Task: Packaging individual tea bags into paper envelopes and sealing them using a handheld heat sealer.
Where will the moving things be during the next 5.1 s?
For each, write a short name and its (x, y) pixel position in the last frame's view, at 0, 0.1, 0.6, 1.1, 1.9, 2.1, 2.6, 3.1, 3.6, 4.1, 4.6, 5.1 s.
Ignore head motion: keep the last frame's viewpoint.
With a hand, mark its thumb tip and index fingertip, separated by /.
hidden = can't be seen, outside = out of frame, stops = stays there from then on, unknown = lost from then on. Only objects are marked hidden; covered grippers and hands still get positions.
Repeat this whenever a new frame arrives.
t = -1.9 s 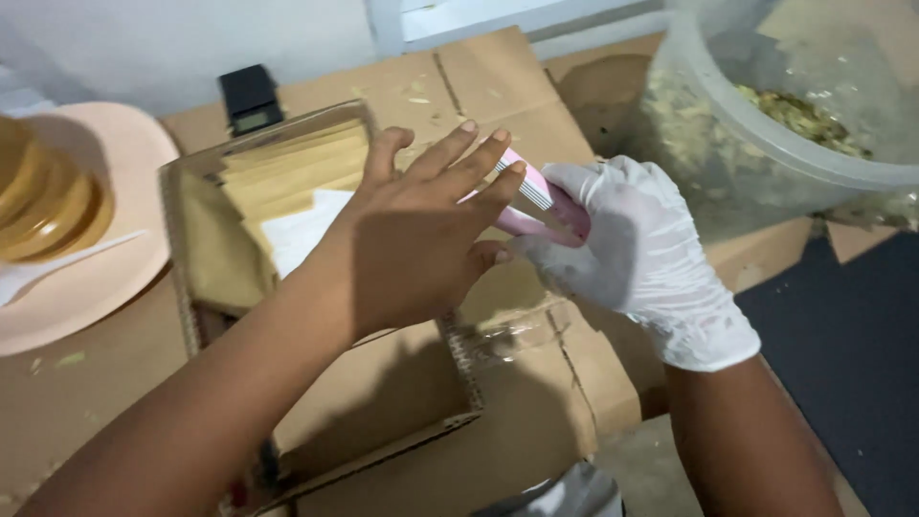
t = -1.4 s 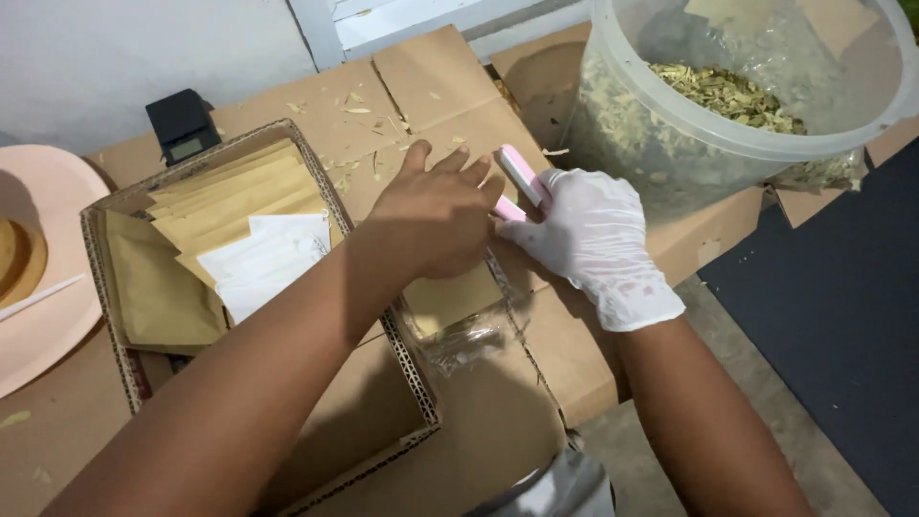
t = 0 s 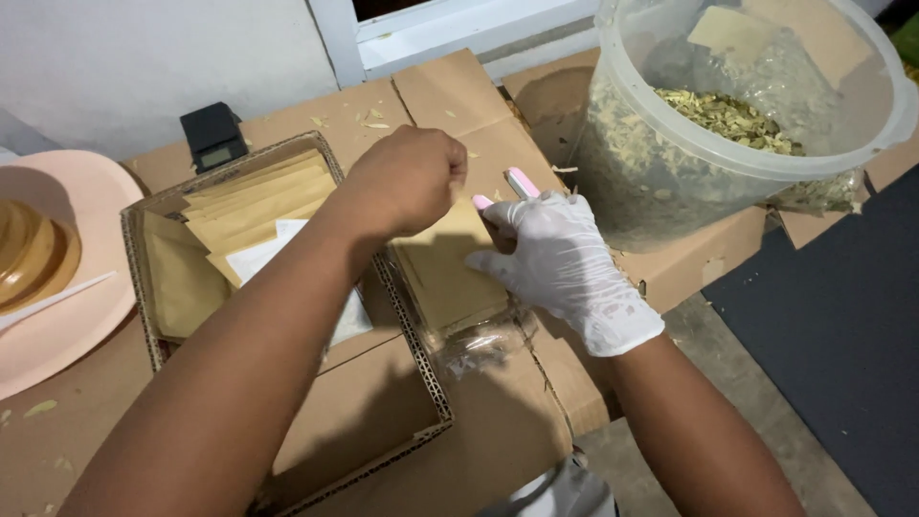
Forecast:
pink handheld heat sealer: (517, 192) (506, 252) stops
brown paper envelope: (452, 261) (446, 239) (302, 251) (197, 343) (203, 329) (189, 340) (170, 357) (183, 365) (173, 355) (190, 310) (193, 312) (203, 301)
left hand: (442, 184)/(441, 196) (446, 174)/(445, 179) (281, 278)/(263, 215) (248, 313)/(221, 241) (291, 343)/(243, 252) (247, 325)/(233, 267) (236, 292)/(221, 276) (222, 295)/(222, 287) (228, 294)/(223, 287) (296, 328)/(200, 206) (313, 345)/(233, 239) (313, 351)/(218, 230)
right hand: (475, 263)/(488, 240) (472, 259)/(483, 227) (379, 204)/(377, 128) (250, 290)/(223, 208) (264, 276)/(246, 207) (223, 291)/(214, 239) (213, 299)/(206, 263) (233, 298)/(211, 276) (227, 293)/(214, 280) (228, 267)/(249, 272) (236, 304)/(224, 300) (245, 267)/(248, 266)

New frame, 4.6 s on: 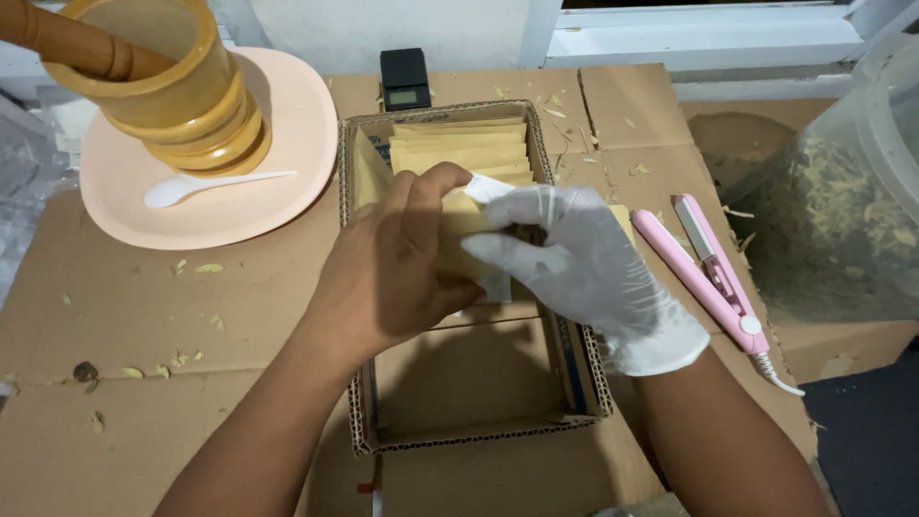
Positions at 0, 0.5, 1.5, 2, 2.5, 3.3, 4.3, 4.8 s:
brown paper envelope: (458, 236) (466, 228) (437, 220) (446, 245) (444, 236) (438, 236) (422, 247) (422, 249)
left hand: (487, 300)/(461, 180) (477, 306)/(445, 167) (496, 278)/(413, 172) (506, 285)/(443, 187) (478, 286)/(441, 181) (479, 281)/(426, 205) (473, 324)/(423, 212) (466, 328)/(423, 226)
right hand: (468, 240)/(453, 232) (489, 209)/(478, 209) (437, 238)/(398, 227) (445, 257)/(427, 280) (450, 264)/(437, 258) (476, 225)/(456, 213) (476, 234)/(476, 234) (469, 248)/(471, 237)

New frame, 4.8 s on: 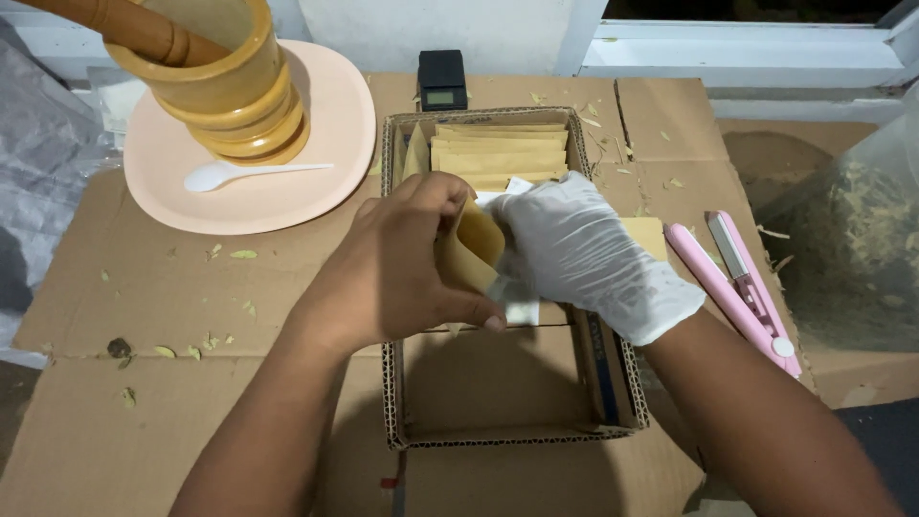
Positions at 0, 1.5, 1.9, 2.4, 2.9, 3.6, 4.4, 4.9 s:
brown paper envelope: (467, 248) (492, 246) (492, 249) (493, 254) (492, 255) (494, 249) (489, 242) (488, 243)
white tea bag: (507, 215) (546, 167) (550, 176) (542, 192) (529, 183) (516, 182) hidden hidden
left hand: (508, 329)/(468, 226) (537, 309)/(481, 223) (544, 313)/(472, 227) (545, 316)/(468, 225) (546, 314)/(470, 216) (549, 308)/(469, 208) (537, 303)/(467, 215) (544, 300)/(468, 209)
right hand: (505, 250)/(507, 240) (592, 178)/(568, 159) (567, 188)/(584, 144) (553, 197)/(566, 156) (521, 223)/(547, 166) (526, 223)/(527, 190) (515, 245)/(496, 203) (510, 236)/(489, 220)

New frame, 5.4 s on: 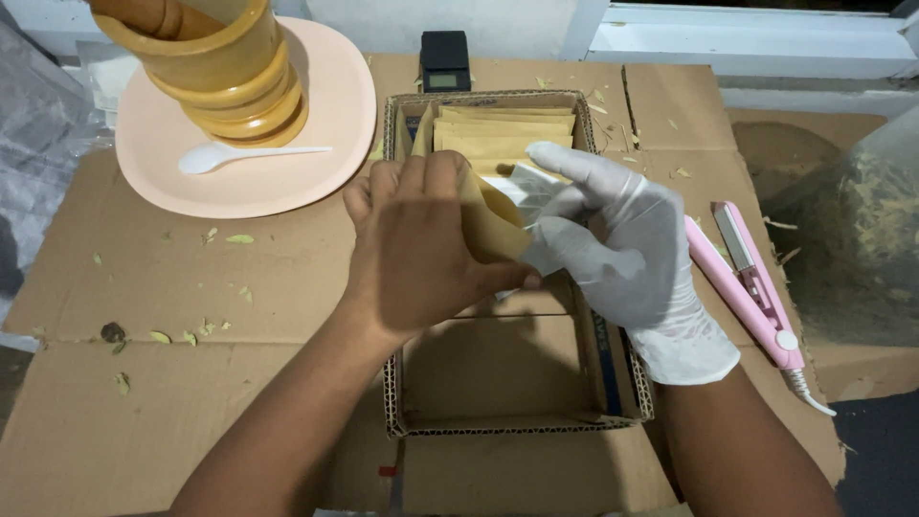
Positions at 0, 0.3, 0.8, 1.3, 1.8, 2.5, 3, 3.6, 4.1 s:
brown paper envelope: (490, 224) (493, 227) (492, 232) (489, 226) (490, 246) (513, 254) (517, 242) stops
left hand: (546, 279)/(461, 191) (546, 284)/(468, 195) (533, 284)/(461, 199) (531, 275)/(466, 186) (502, 283)/(490, 173) (478, 250)/(480, 213) (479, 253)/(477, 201) (485, 233)/(473, 189) (518, 248)/(525, 181)
right hand: (549, 223)/(533, 154) (535, 212)/(545, 139) (521, 247)/(515, 163) (500, 231)/(489, 206) (535, 218)/(545, 130) (541, 252)/(517, 193) (537, 249)/(540, 179) (530, 235)/(537, 175) (545, 244)/(549, 179)

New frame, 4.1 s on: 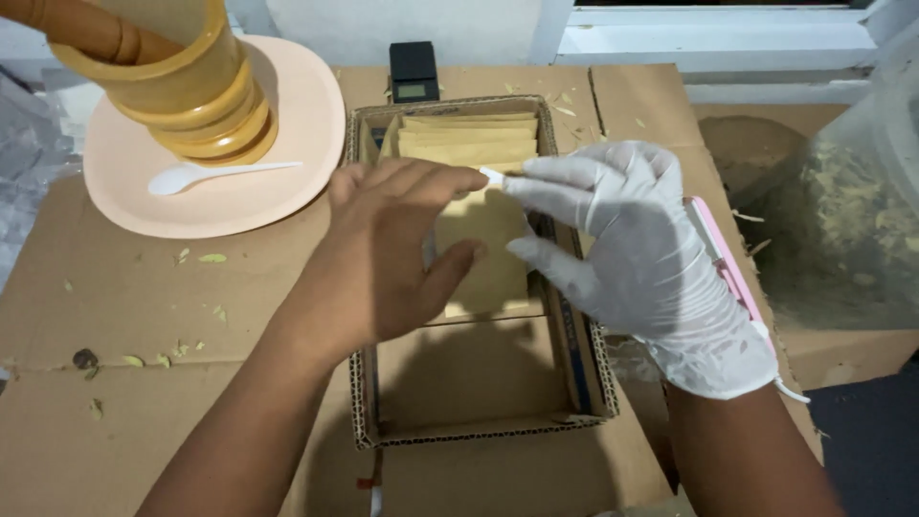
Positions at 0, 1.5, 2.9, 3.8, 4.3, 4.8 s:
pink handheld heat sealer: (727, 273) (712, 271) (550, 168) (546, 180) (537, 211) (535, 211)
left hand: (479, 253)/(484, 187) (688, 276)/(677, 278) (463, 242)/(422, 191) (447, 242)/(440, 205) (454, 246)/(435, 202) (461, 251)/(430, 200)
right hand: (507, 248)/(509, 184) (705, 305)/(716, 268) (556, 194)/(557, 129) (556, 200)/(552, 138) (541, 229)/(532, 176) (544, 224)/(534, 182)

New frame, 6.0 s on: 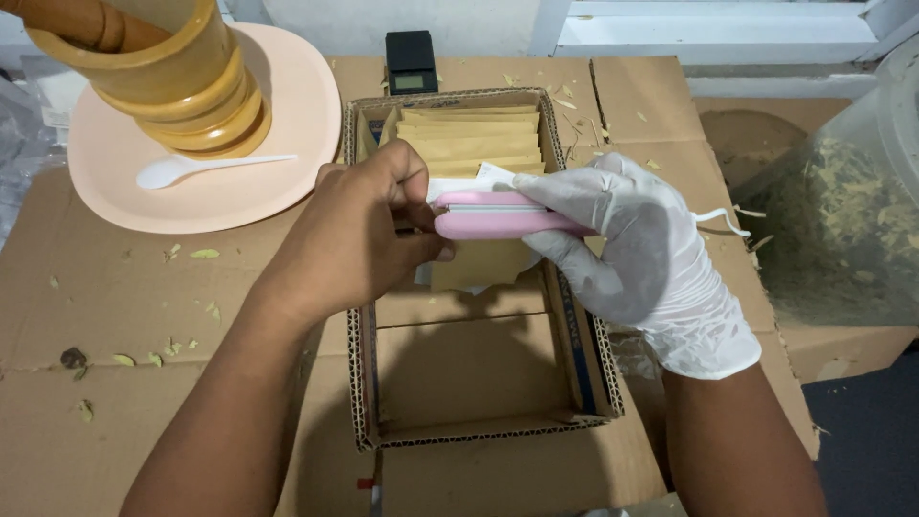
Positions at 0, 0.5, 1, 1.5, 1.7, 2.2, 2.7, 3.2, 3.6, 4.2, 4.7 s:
pink handheld heat sealer: (523, 217) (526, 212) (517, 213) (512, 226) (511, 227) (514, 223) (524, 218) (525, 214) (532, 206) (521, 234) (521, 236)
brown paper envelope: (480, 254) (485, 252) (472, 255) (485, 265) (489, 262) (487, 257) (495, 250) (495, 245) (499, 249) (481, 261) (479, 264)
left hand: (448, 248)/(414, 214) (478, 244)/(473, 179) (478, 236)/(472, 212) (478, 272)/(471, 218) (473, 270)/(467, 226) (471, 265)/(464, 224) (501, 265)/(495, 197) (499, 255)/(478, 201) (511, 258)/(488, 160) (517, 258)/(510, 219) (512, 262)/(498, 189)
right hand: (527, 229)/(515, 181) (537, 225)/(529, 184) (522, 241)/(514, 173) (520, 231)/(510, 208) (516, 231)/(512, 216) (525, 226)/(517, 214) (534, 219)/(521, 202) (535, 209)/(523, 202) (548, 202)/(527, 191) (530, 230)/(519, 227) (530, 236)/(514, 218)

